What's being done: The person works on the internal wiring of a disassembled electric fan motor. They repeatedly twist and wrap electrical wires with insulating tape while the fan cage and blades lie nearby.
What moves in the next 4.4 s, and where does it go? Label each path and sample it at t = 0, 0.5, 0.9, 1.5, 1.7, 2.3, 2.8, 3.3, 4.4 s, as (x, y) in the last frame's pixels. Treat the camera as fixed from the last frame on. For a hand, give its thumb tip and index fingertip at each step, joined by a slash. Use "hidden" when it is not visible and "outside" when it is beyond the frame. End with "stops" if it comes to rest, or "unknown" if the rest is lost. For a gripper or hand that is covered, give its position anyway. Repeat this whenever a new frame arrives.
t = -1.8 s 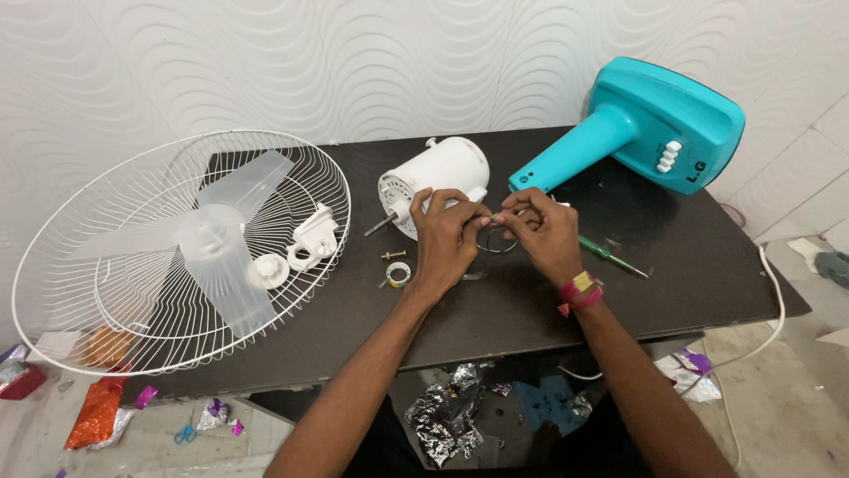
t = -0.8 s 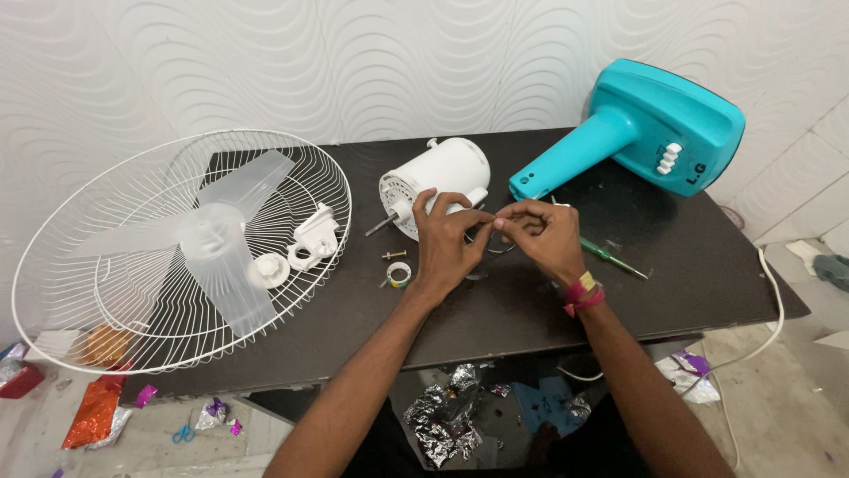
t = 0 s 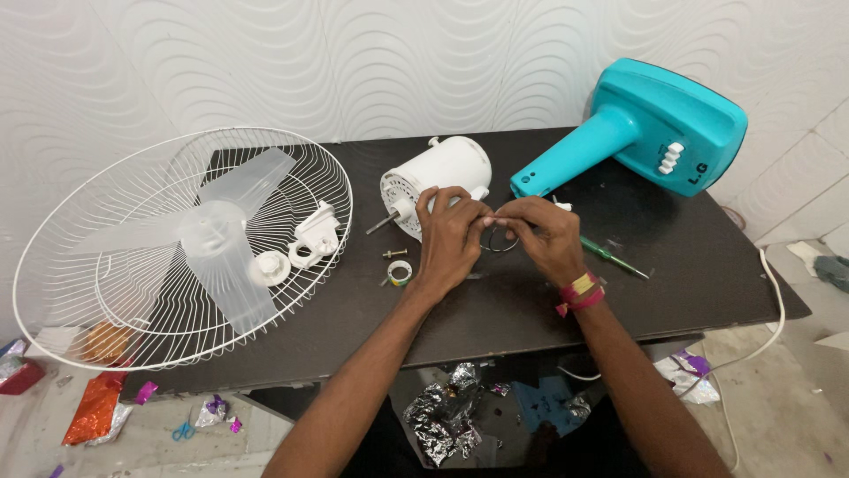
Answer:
left hand: (487, 219)/(489, 217) (486, 216)/(490, 215) (487, 217)/(491, 216) (487, 217)/(491, 215) (488, 216)/(492, 213) (480, 238)/(478, 230) (492, 239)/(483, 231) (488, 224)/(490, 219) (484, 219)/(486, 217)
right hand: (503, 217)/(499, 210) (497, 225)/(500, 206) (503, 218)/(505, 208) (502, 212)/(501, 211) (515, 213)/(510, 186) (501, 231)/(503, 220) (499, 232)/(501, 225) (497, 220)/(503, 215) (502, 218)/(500, 214)

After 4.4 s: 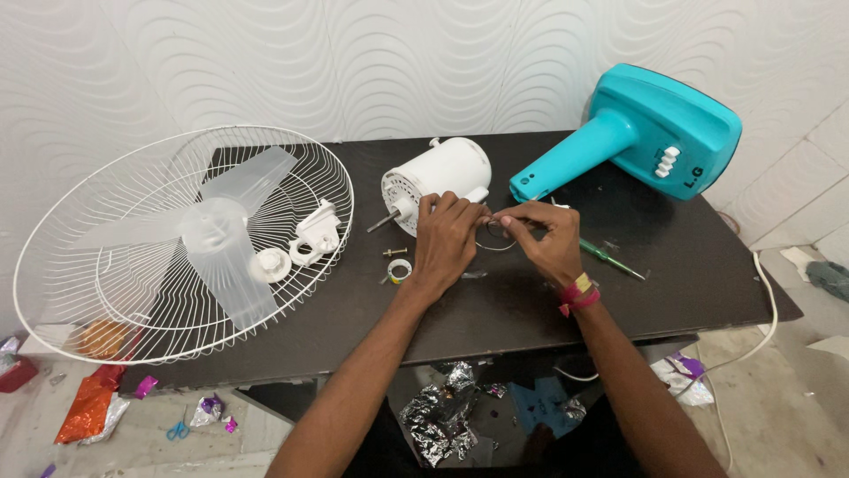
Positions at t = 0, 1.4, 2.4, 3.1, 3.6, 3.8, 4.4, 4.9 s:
right hand: (502, 217)/(500, 213) (498, 215)/(499, 218) (505, 217)/(507, 217) (519, 206)/(510, 198) (564, 273)/(555, 264) (556, 289)/(550, 278) (551, 298)/(542, 276) (490, 280)/(499, 271)

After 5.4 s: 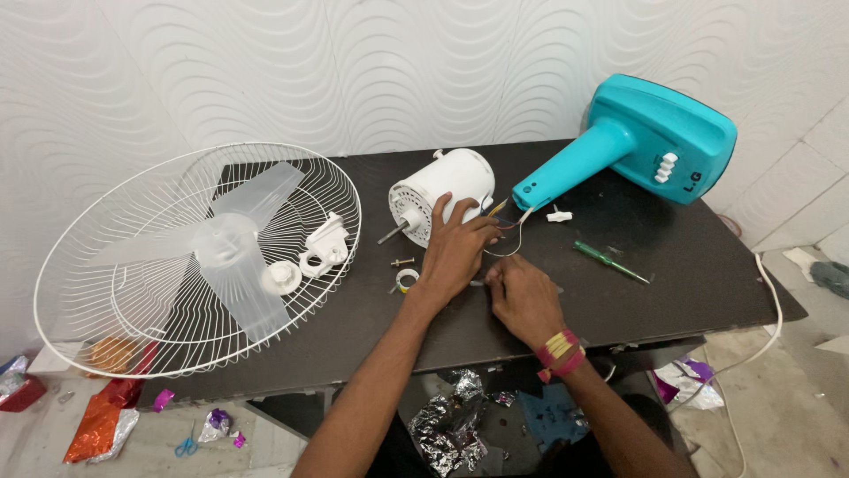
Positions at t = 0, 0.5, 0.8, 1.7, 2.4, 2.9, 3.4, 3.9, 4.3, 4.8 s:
small strip of grey insulating tape: (480, 283) (525, 255) (509, 239) (491, 217) (493, 218) (493, 215) (492, 218) (494, 215) (499, 215) hidden
left hand: (483, 240)/(496, 235) (484, 236)/(496, 231) (486, 231)/(491, 222) (483, 217)/(484, 209) (493, 220)/(484, 215) stops
right hand: (491, 275)/(498, 276) (535, 239)/(541, 237) (513, 229)/(515, 210) (497, 214)/(494, 205) (497, 216)/(494, 210) (498, 213)/(497, 203) (500, 219)/(495, 221) (504, 215)/(497, 212) (521, 208)/(533, 200) (498, 217)/(493, 208)

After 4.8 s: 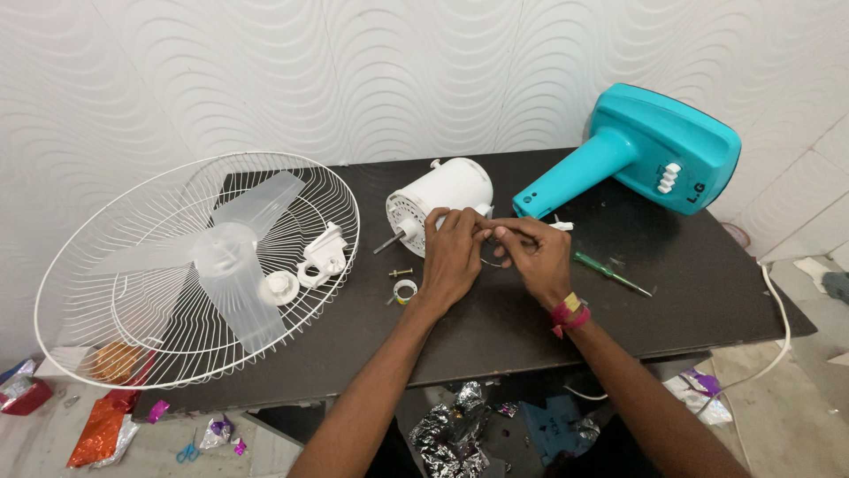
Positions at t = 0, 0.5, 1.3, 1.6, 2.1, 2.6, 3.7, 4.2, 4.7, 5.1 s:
left hand: (486, 230)/(483, 227) (485, 235)/(487, 233) (496, 250)/(492, 236) (489, 240)/(492, 227) (489, 237)/(491, 223) (487, 242)/(489, 238) (493, 240)/(492, 232) (491, 240)/(492, 237) (488, 237)/(493, 213) (490, 237)/(487, 214)
right hand: (498, 228)/(493, 218) (500, 228)/(495, 222) (505, 228)/(498, 230) (503, 228)/(497, 229) (508, 224)/(502, 222) (507, 224)/(504, 221) (502, 235)/(500, 235) (507, 231)/(499, 231) stops

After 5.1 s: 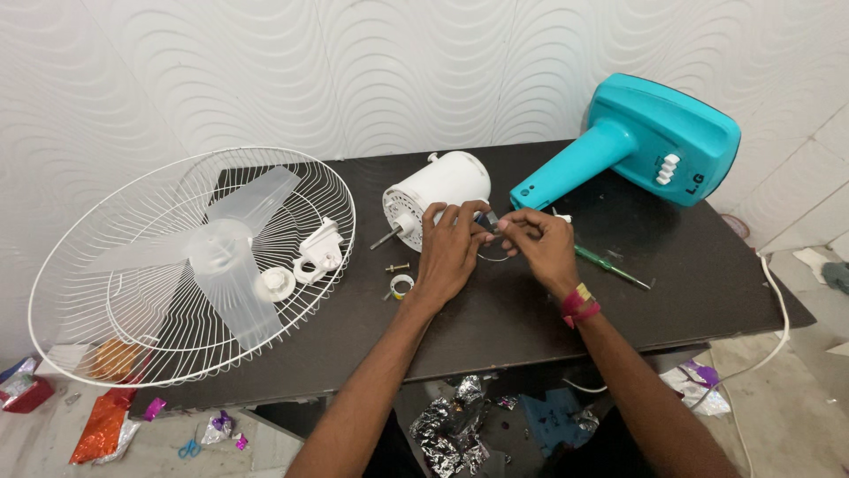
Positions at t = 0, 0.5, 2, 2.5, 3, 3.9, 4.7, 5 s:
left hand: (488, 232)/(486, 208) (490, 233)/(485, 213) (494, 253)/(486, 224) (488, 236)/(488, 228) (483, 230)/(482, 217) (486, 237)/(487, 234) stops

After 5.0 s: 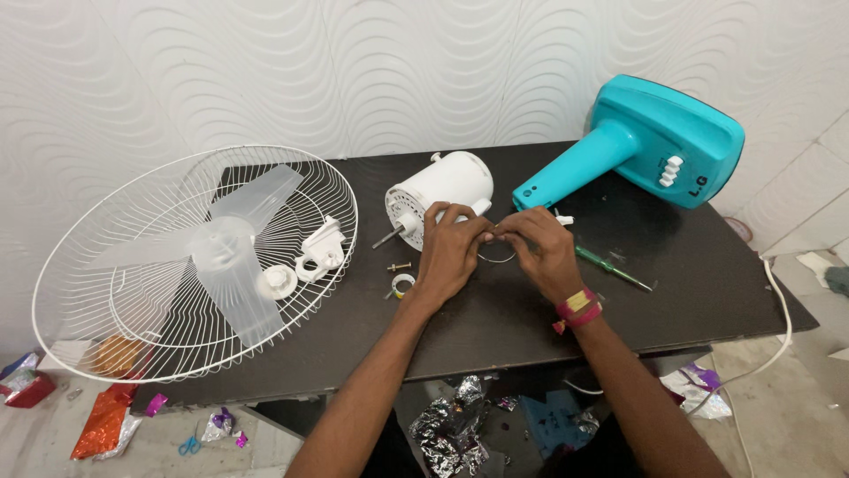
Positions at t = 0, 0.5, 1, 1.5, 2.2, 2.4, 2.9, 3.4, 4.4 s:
right hand: (503, 235)/(501, 226) (500, 232)/(511, 234) (523, 221)/(506, 231) (502, 229)/(496, 225) (523, 210)/(510, 213) (503, 233)/(505, 226) (504, 227)/(512, 219) (505, 230)/(506, 221) (515, 221)/(503, 212)

